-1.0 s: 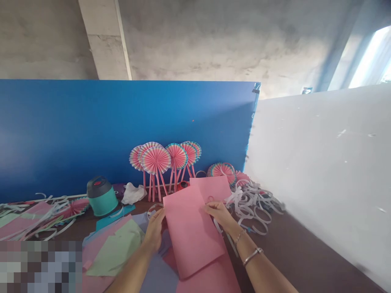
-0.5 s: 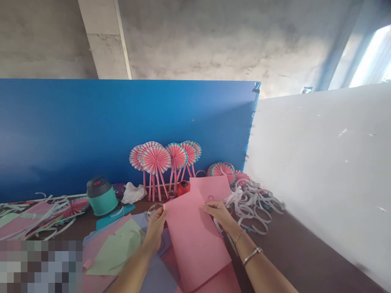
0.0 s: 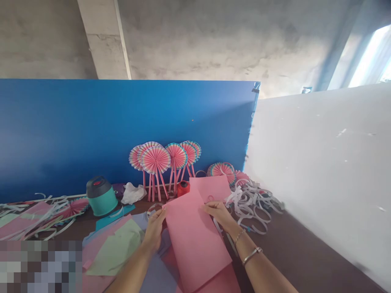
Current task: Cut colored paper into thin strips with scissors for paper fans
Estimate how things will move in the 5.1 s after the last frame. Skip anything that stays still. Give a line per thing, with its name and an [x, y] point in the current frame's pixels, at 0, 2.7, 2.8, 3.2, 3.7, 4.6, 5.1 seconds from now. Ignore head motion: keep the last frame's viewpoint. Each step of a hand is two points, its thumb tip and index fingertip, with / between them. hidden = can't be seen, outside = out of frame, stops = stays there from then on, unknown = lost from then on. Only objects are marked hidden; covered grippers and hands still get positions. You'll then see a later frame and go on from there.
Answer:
folded pink paper sheet: [196, 239] [193, 218] [193, 216] [193, 210] [190, 204] [185, 198] [188, 195]

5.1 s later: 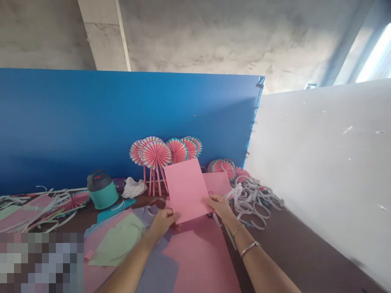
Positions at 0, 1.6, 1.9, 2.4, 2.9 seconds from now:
folded pink paper sheet: [188, 190] [184, 187] [182, 194] stops
left hand: [183, 213]/[178, 221] [175, 205]/[178, 209] [150, 196]/[150, 195] [173, 204]/[174, 210] [159, 196]/[164, 194]
right hand: [203, 197]/[208, 206] [185, 219]/[189, 222] [190, 224]/[191, 217] [188, 224]/[189, 216] [191, 223]/[193, 224]

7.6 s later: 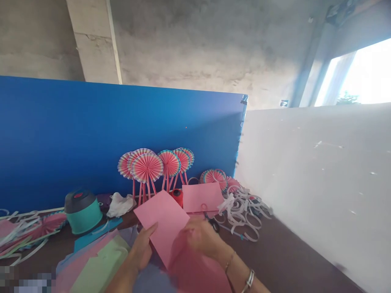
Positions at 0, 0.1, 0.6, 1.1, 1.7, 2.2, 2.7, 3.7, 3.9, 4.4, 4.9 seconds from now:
folded pink paper sheet: [162, 224] [165, 228] [160, 218] [150, 214] [145, 213] [160, 223] [170, 233] [139, 211] [140, 210] [154, 215] [151, 212]
black-handled scissors: [211, 221] [206, 221] [208, 223] [202, 230] [188, 234] [188, 229] [191, 242] [183, 239] [183, 239] [182, 238] [184, 235]
left hand: [160, 222]/[161, 218] [160, 222]/[160, 219] [152, 221]/[149, 217] [142, 218]/[141, 211] [139, 218]/[138, 212] [149, 224]/[153, 217] [159, 231]/[162, 224] [134, 217]/[134, 208] [135, 217]/[136, 208] [144, 217]/[145, 210] [145, 216]/[144, 210]
right hand: [194, 240]/[185, 233] [206, 221]/[204, 219] [213, 227]/[212, 223] [206, 236]/[201, 235] [194, 236]/[190, 237] [198, 221]/[188, 230] [193, 237]/[192, 250] [197, 235]/[184, 242] [197, 234]/[185, 240] [195, 233]/[183, 237] [196, 230]/[185, 233]

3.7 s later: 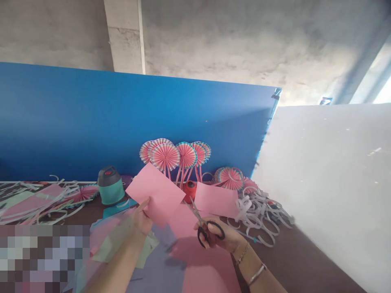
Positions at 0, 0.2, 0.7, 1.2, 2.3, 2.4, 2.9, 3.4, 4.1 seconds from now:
folded pink paper sheet: [155, 195] [156, 194] [168, 201] [166, 197] [165, 202] [165, 202] [169, 201] stops
left hand: [151, 199]/[151, 191] [152, 199]/[152, 191] [159, 201]/[160, 194] [160, 200]/[160, 195] [158, 200]/[156, 199] [158, 200]/[156, 199] [162, 202]/[159, 200] [163, 202]/[162, 197] [164, 203]/[163, 196]
right hand: [209, 226]/[195, 229] [209, 224]/[196, 228] [208, 223]/[194, 224] [208, 221]/[197, 222] [204, 226]/[198, 227] [203, 227]/[198, 227] [201, 227]/[197, 226] [201, 222]/[202, 220] [200, 222]/[202, 220]

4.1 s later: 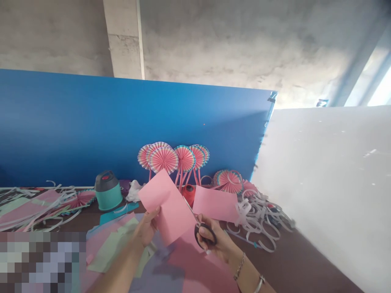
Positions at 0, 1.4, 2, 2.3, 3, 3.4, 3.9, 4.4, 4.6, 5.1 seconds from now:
folded pink paper sheet: [167, 206] [172, 209] [171, 209] [170, 206] [175, 211] [177, 215] [181, 221] stops
black-handled scissors: [199, 224] [200, 221] [199, 220] [199, 221] [200, 220] [201, 214] [202, 215] stops
left hand: [162, 207]/[161, 200] [165, 209]/[164, 200] [164, 208]/[165, 202] [163, 207]/[163, 198] [169, 212]/[169, 202] [177, 218]/[179, 208] [176, 217]/[178, 210] stops
right hand: [199, 226]/[200, 224] [201, 222]/[200, 222] [197, 224]/[201, 222] [193, 229]/[203, 221] [201, 222]/[197, 232] [203, 215]/[196, 217] [203, 217]/[193, 215] [202, 218]/[193, 219] [202, 219]/[196, 222] [200, 221]/[197, 224]

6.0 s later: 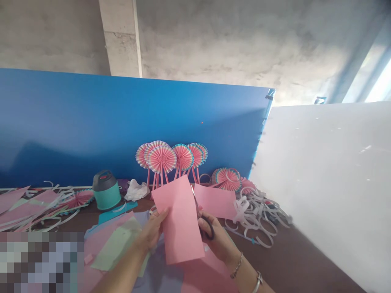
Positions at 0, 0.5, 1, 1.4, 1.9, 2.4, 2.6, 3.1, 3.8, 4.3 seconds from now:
folded pink paper sheet: [180, 220] [182, 221] [187, 226] [188, 224] [186, 226] [184, 226] [185, 226] [189, 229] [189, 230] [195, 233]
black-handled scissors: [200, 215] [202, 211] [206, 208] [205, 207] [205, 210] [204, 210] [204, 210] [206, 208] stops
left hand: [170, 209]/[174, 206] [172, 209]/[177, 206] [178, 214]/[182, 210] [177, 213]/[181, 208] [177, 213]/[181, 210] [176, 213]/[180, 208] [175, 213]/[179, 208] [180, 216]/[183, 212] [181, 218]/[183, 214] [184, 222]/[183, 228]
right hand: [197, 219]/[197, 224] [200, 214]/[198, 220] [205, 209]/[199, 217] [205, 210]/[198, 214] [205, 212]/[197, 211] [202, 213]/[198, 214] [201, 214]/[199, 215] [202, 211]/[202, 215] [204, 210]/[203, 219] [207, 207]/[203, 216]

